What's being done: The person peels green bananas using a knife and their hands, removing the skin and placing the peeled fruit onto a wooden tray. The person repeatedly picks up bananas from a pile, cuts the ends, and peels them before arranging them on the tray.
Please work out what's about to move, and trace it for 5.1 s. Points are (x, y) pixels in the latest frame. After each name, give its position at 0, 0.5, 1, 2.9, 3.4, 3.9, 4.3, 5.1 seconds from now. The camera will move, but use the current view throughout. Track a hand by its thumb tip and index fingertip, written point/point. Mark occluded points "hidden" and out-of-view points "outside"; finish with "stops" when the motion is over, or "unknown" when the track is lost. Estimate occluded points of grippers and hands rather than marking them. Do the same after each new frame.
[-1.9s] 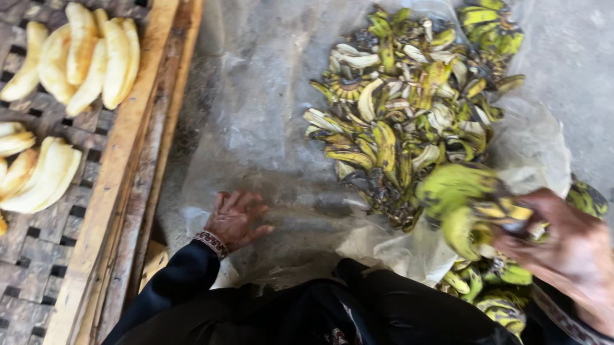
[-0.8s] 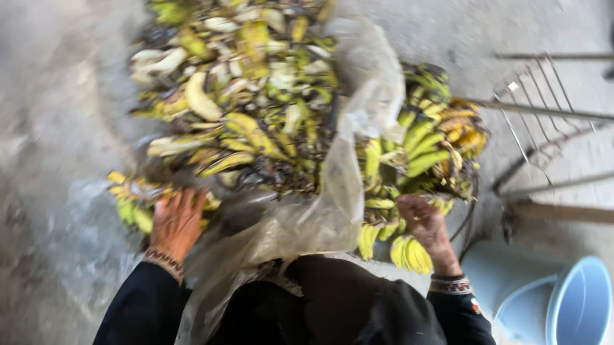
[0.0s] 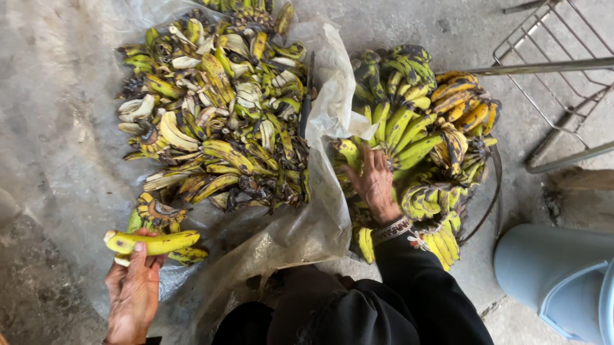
yellow-green banana: (152, 242) (130, 279) (129, 291) hidden hidden (89, 321) (73, 327) (104, 286)
spotted green banana: hidden (249, 234) (232, 209) stops
translucent plastic sheet: (264, 225) (264, 225) (264, 225) (264, 225) (264, 225) (262, 191) (283, 204) (95, 307)
left hand: (138, 247)/(138, 233) (127, 285)/(115, 271) (126, 302)/(108, 291) unknown
right hand: (347, 167)/(365, 146) (256, 248)/(255, 223) (363, 195)/(365, 189) (494, 141)/(477, 148) (321, 175)/(351, 136) (281, 191)/(275, 160) (374, 172)/(381, 160) (295, 119)/(302, 92)

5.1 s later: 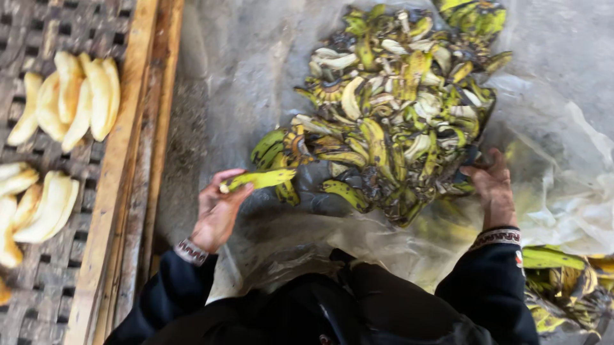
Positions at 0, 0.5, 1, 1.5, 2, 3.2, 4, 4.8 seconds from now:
yellow-green banana: (259, 179) (274, 173) (302, 189) (295, 181) (290, 178) (301, 181) (318, 179) (320, 180)
knife with dark handle: (473, 153) (502, 146) (321, 115) (325, 155) (304, 162) (326, 171) (328, 170) (355, 159)
left hand: (249, 189)/(243, 174) (271, 186)/(260, 169) (306, 209)/(295, 180) (302, 188)/(296, 171) (300, 184)/(292, 169) (320, 187)/(302, 170) (319, 172)/(318, 166) (327, 182)/(319, 159)
right hand: (459, 165)/(482, 148) (470, 181)/(472, 179) (310, 182)/(312, 171) (339, 184)/(329, 168) (329, 191)/(321, 164) (336, 178)/(324, 171) (322, 190)/(325, 176) (332, 184)/(333, 176)

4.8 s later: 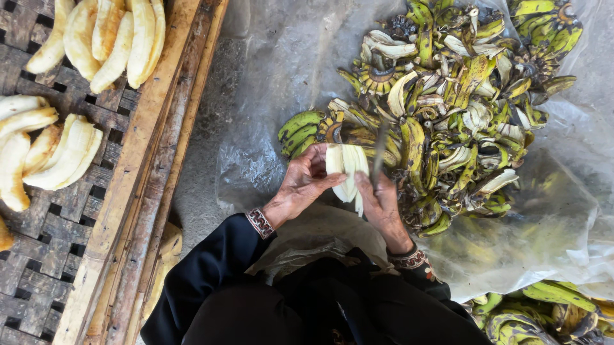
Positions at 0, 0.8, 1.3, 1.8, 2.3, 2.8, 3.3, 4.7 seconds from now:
yellow-green banana: (337, 172) (327, 175) (301, 161) (282, 147) (289, 155) (300, 171) (311, 187) outside
knife with dark handle: (378, 158) (407, 154) (356, 158) (318, 190) (305, 187) (298, 180) (298, 167) hidden
green banana peel: (356, 171) (369, 155) (366, 165) (362, 179) stops
left hand: (344, 177)/(339, 150) (329, 164)/(338, 140) (275, 120)/(295, 120) (234, 117)/(263, 117) (247, 122)/(273, 127) (267, 129)/(289, 140) (285, 141)/(310, 155) outside
right hand: (349, 179)/(350, 171) (368, 167)/(370, 160) (371, 194)/(364, 168) (333, 213)/(324, 190) (327, 211)/(320, 190) (324, 203)/(325, 183) (326, 194)/(327, 173) (311, 191)/(325, 163)

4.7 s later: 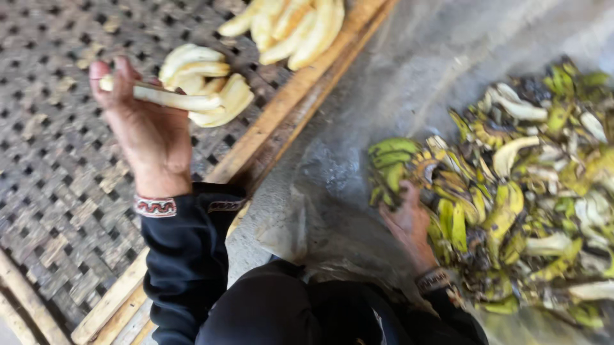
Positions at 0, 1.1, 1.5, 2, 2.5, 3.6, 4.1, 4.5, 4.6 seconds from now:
yellow-green banana: (161, 96) (182, 86) stops
spotted green banana: hidden (433, 192) (431, 198) (391, 169) (414, 194) (426, 169) (421, 183) (417, 191) (416, 193)
knife with dark handle: hidden (452, 184) (450, 182) (471, 204) (448, 196) (471, 194) (462, 189) (486, 197) (493, 197)
left hand: (123, 69)/(106, 66) (427, 207)/(426, 181) (427, 213)/(430, 185) (414, 182)/(407, 172) (420, 209)/(419, 187) (419, 169)/(426, 136) (429, 209)/(442, 158) (429, 197)/(428, 166) (427, 197)/(429, 167)
right hand: (380, 203)/(404, 181) (459, 220)/(470, 187) (456, 217)/(461, 194) (480, 212)/(469, 205) (429, 201)/(433, 185) (464, 211)/(455, 191) (435, 201)/(433, 195) (445, 198)/(443, 192) (451, 198)/(447, 191)

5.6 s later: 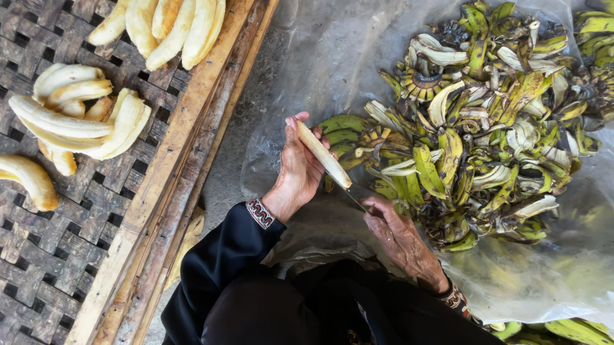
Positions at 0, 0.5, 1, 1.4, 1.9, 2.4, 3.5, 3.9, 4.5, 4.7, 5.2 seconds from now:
spotted green banana: (322, 154) (329, 163) (338, 175) (344, 183) (347, 188) (327, 181) (153, 78) (155, 73) (159, 65) stops
knife with dark handle: (355, 198) (342, 195) (332, 183) (330, 173) (330, 159) (330, 142) (355, 132) (354, 129) (423, 151) (424, 168) (436, 182)
left hand: (285, 119)/(308, 117) (295, 125)/(320, 128) (314, 130)/(334, 139) (326, 137)/(342, 145) (315, 139)/(342, 153) (329, 148)/(333, 138) (127, 64)/(69, 14) (201, 70)/outside (342, 148)/(355, 120) (360, 151)/(388, 127) (365, 132)/(378, 121)
right hand: (369, 221)/(366, 198) (364, 216)/(359, 196) (358, 207)/(359, 189) (357, 201)/(361, 183) (351, 198)/(357, 170) (352, 165)/(358, 149) (363, 157)/(371, 139) (364, 155)/(370, 137) (414, 162)/(415, 151) (416, 179)/(415, 168) (428, 188)/(423, 181)

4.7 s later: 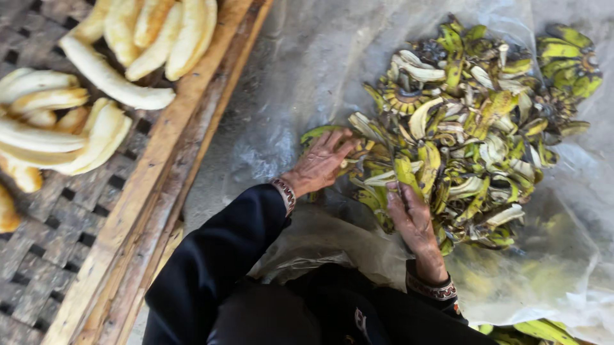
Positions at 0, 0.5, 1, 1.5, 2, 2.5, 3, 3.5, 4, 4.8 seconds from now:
small bunch of green bananas: (334, 149) (333, 150) (342, 166) (346, 176) (342, 151) stops
small green banana: hidden hidden hidden hidden hidden hidden (354, 175) (357, 180) (368, 180) (344, 175)
knife with dark handle: (398, 187) (410, 200) (365, 161) (361, 176) (377, 184) (532, 182) (390, 187) (375, 170) (375, 167) (394, 173)
left hand: (336, 170)/(362, 147) (340, 150)/(352, 139) (343, 150)/(335, 141) (341, 150)/(336, 157) (326, 129)/(334, 136) (346, 184)/(365, 170) (347, 189)/(353, 173) (347, 192)/(356, 167) (349, 200)/(367, 169) (353, 193)/(351, 163)
right hand: (391, 198)/(389, 186) (403, 207)/(397, 199) (355, 185)/(372, 171) (352, 193)/(358, 183) (357, 192)/(373, 174) (466, 191)/(494, 181) (401, 189)/(378, 188) (385, 198)/(386, 170) (383, 196)/(386, 174) (373, 194)/(373, 177)

